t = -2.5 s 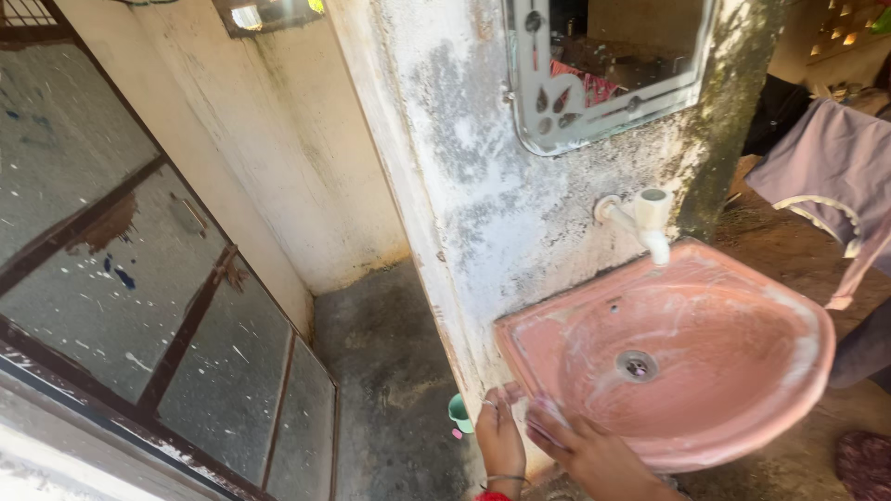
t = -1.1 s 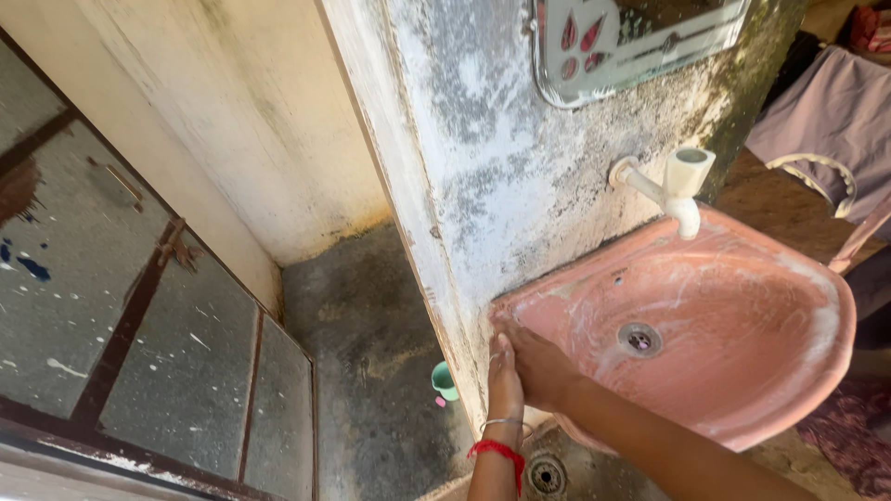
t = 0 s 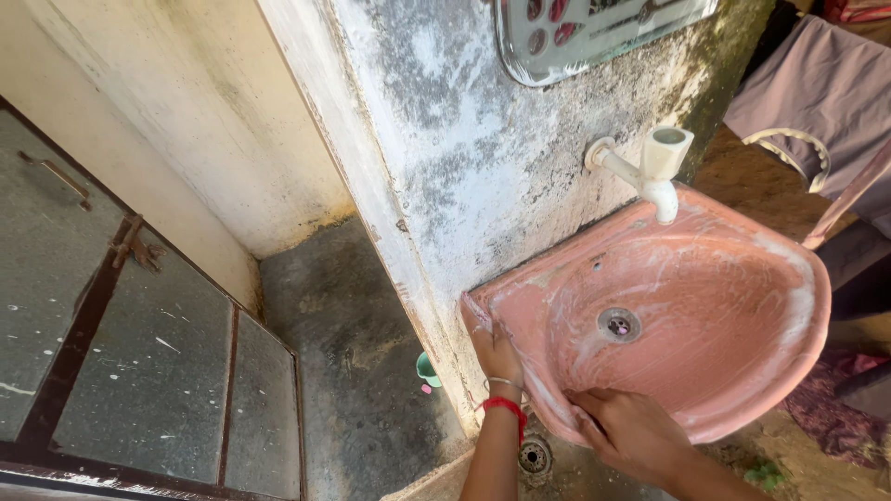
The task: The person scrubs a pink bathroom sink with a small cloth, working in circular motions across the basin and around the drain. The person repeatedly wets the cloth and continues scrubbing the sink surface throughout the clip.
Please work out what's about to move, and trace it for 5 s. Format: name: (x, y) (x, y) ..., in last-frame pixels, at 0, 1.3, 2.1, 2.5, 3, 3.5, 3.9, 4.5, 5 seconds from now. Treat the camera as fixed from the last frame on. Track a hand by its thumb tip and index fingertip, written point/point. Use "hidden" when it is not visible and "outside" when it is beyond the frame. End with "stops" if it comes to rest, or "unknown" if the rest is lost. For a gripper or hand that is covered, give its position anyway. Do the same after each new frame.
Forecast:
small pink scrubbing cloth: (574, 413) hidden (612, 382) (605, 410) (577, 424) (672, 385) (679, 438) (644, 416) (775, 325)
left hand: (493, 309)/(461, 294) (617, 411)/(600, 399) (550, 381)/(555, 366) (551, 378)/(554, 364) (552, 382)/(557, 363) (551, 384)/(561, 365) (554, 384)/(566, 369) (546, 380)/(559, 364) (539, 371)/(542, 362)
right hand: (582, 420)/(569, 397) (611, 359)/(592, 354) (639, 389)/(625, 386) (609, 406)/(593, 397) (583, 414)/(569, 401) (667, 377)/(670, 388) (677, 458)/(641, 410) (645, 424)/(643, 403) (780, 320)/(757, 318)

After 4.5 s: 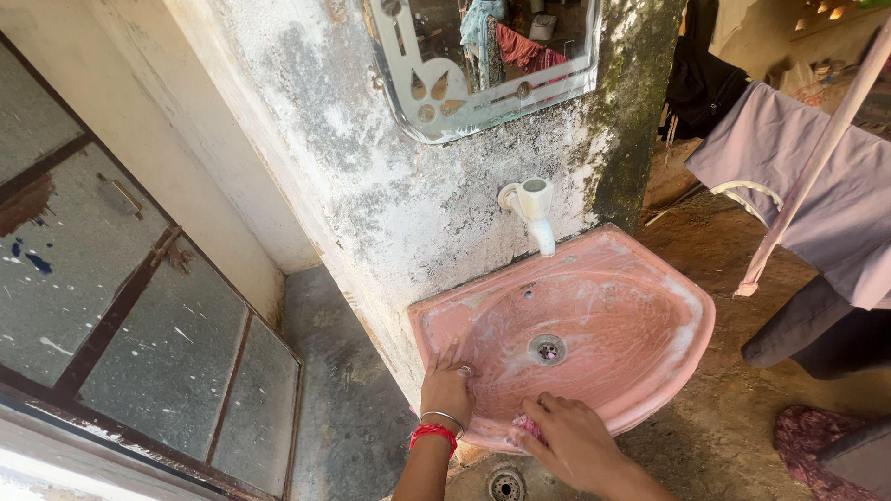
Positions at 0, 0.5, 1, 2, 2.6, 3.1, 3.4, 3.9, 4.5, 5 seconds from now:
small pink scrubbing cloth: (526, 429) (667, 365) (686, 342) (657, 300) (622, 262) (636, 256) (634, 265) (641, 261) (635, 253) (597, 273)
left hand: (463, 391)/(478, 379) (457, 382)/(463, 375) (459, 375)/(466, 338) (464, 371)/(467, 334) (457, 355)/(471, 327) (459, 356)/(475, 321) (458, 363)/(472, 331) (464, 359)/(481, 324) (470, 359)/(486, 322) (469, 368)/(486, 328)
right hand: (521, 434)/(532, 419) (666, 360)/(657, 359) (687, 340)/(666, 324) (661, 314)/(677, 275) (626, 267)/(643, 248) (642, 246)/(649, 261) (633, 269)/(644, 281) (650, 276)/(647, 259) (637, 265)/(639, 236) (600, 283)/(597, 252)

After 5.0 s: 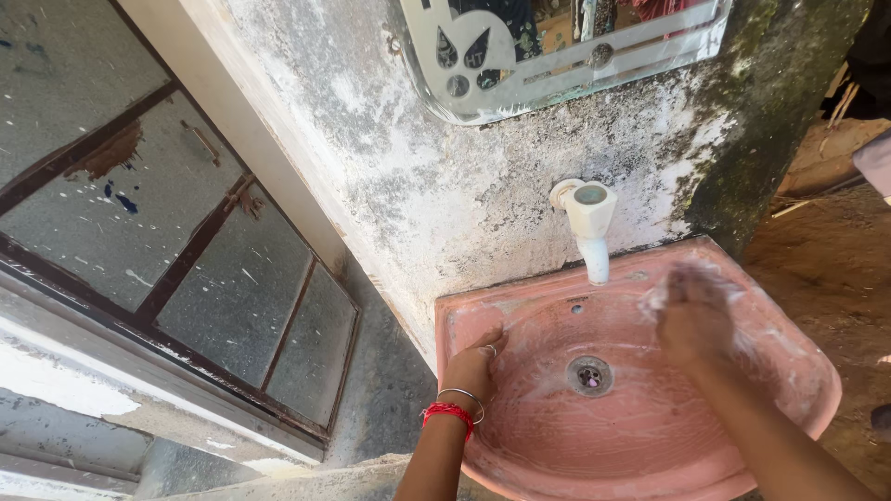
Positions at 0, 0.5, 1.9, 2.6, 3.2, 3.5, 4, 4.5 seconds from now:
small pink scrubbing cloth: (665, 295) (612, 304) (484, 353) (513, 320) (507, 324) (474, 352) (479, 347) (491, 391)
left hand: (478, 376)/(506, 336) (482, 394)/(485, 335) (483, 388)/(455, 323) (477, 387)/(459, 326) stops
right hand: (667, 309)/(673, 269) (618, 309)/(631, 285) (490, 358)/(485, 342) (508, 324)/(514, 304) (502, 333)/(498, 320) (473, 365)/(463, 345) (479, 379)/(461, 351) (491, 392)/(486, 381)

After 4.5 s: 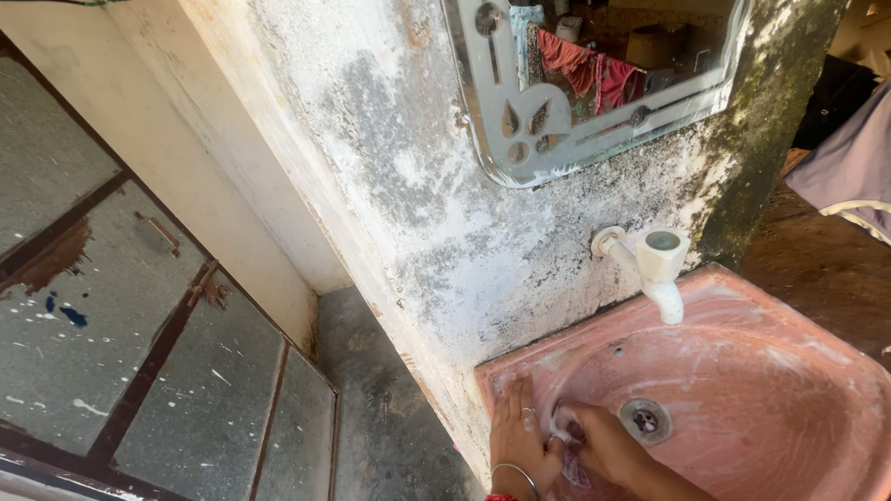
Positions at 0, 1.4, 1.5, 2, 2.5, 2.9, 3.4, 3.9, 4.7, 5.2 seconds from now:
small pink scrubbing cloth: (567, 443) (573, 383) (560, 406) (556, 412) (551, 415) (545, 399) (537, 436) (616, 476) outside outside
left hand: (555, 436)/(522, 376) (561, 442)/(524, 374) (560, 442)/(524, 373) (562, 437)/(527, 371) (554, 429)/(524, 373) (544, 422)/(525, 374) (490, 401)/(496, 378) (546, 447)/(551, 455) (545, 447)/(548, 453) (541, 442)/(543, 447)
right hand: (566, 443)/(559, 432) (581, 376)/(581, 371) (569, 397)/(563, 388) (563, 405)/(562, 398) (557, 415)/(556, 412) (551, 396)/(545, 393) (538, 421)/(531, 413) (610, 499)/(600, 465) outside outside/(572, 496)

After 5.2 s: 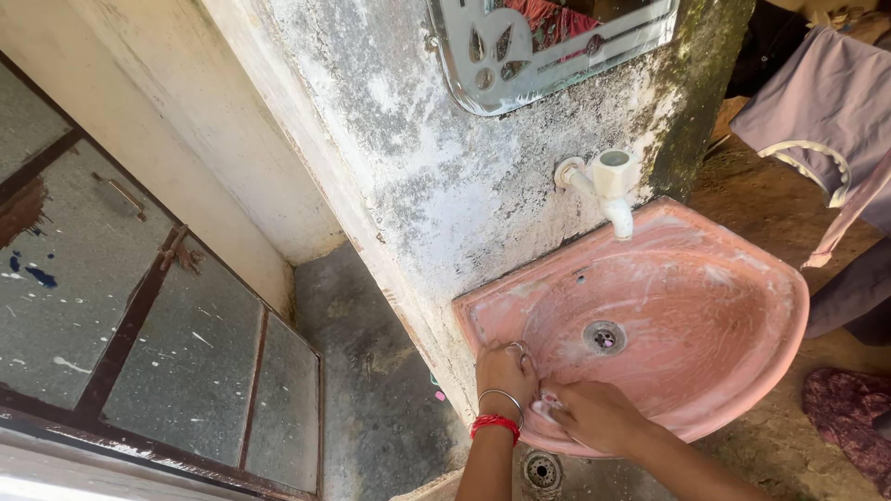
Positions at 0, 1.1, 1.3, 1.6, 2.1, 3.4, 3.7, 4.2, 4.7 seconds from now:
small pink scrubbing cloth: (547, 406) (610, 413) (548, 423) (624, 440) (557, 422) (581, 421) (682, 386) (644, 423) (628, 417)
right hand: (551, 410)/(554, 400) (617, 409)/(646, 432) (561, 436)/(547, 409) (664, 460)/(597, 413) (559, 440)/(558, 410) (584, 424)/(593, 427) (670, 391)/(673, 377) (650, 413)/(626, 402) (645, 432)/(626, 394)

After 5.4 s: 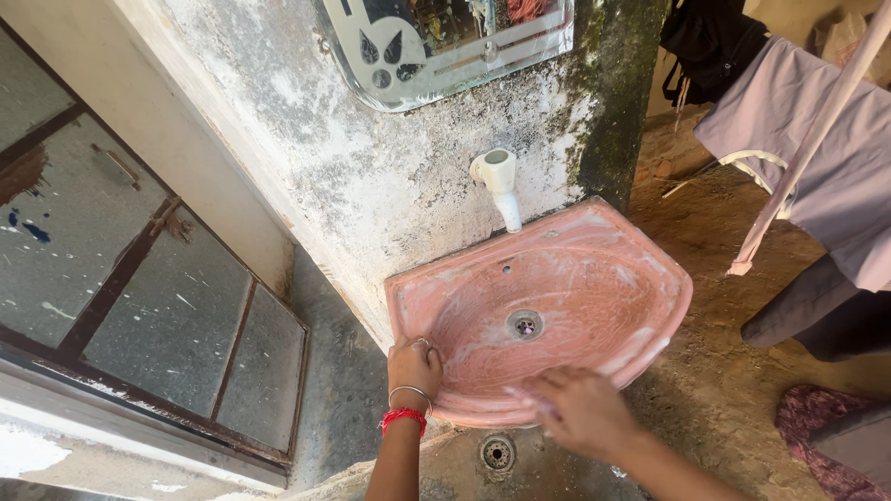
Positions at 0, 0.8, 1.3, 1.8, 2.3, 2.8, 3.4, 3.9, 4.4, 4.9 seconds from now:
small pink scrubbing cloth: (533, 402) (551, 395) (616, 350) (649, 281) (657, 276) (594, 364) (577, 368) (543, 389) (482, 404) (464, 413)
left hand: (430, 349)/(432, 350) (429, 352)/(432, 353) (429, 350)/(431, 355) (431, 351)/(432, 356) (430, 351)/(432, 354) (430, 353)/(432, 360) (432, 355)/(436, 361) (436, 356)/(439, 360) (427, 360)/(432, 367) (423, 363)/(427, 367)
right hand: (541, 406)/(532, 384) (544, 398)/(536, 387) (608, 354)/(613, 336) (646, 297)/(644, 265) (656, 296)/(645, 260) (599, 362)/(604, 369) (581, 368)/(573, 362) (538, 391)/(521, 372) (493, 405)/(475, 385) (456, 407)/(451, 394)

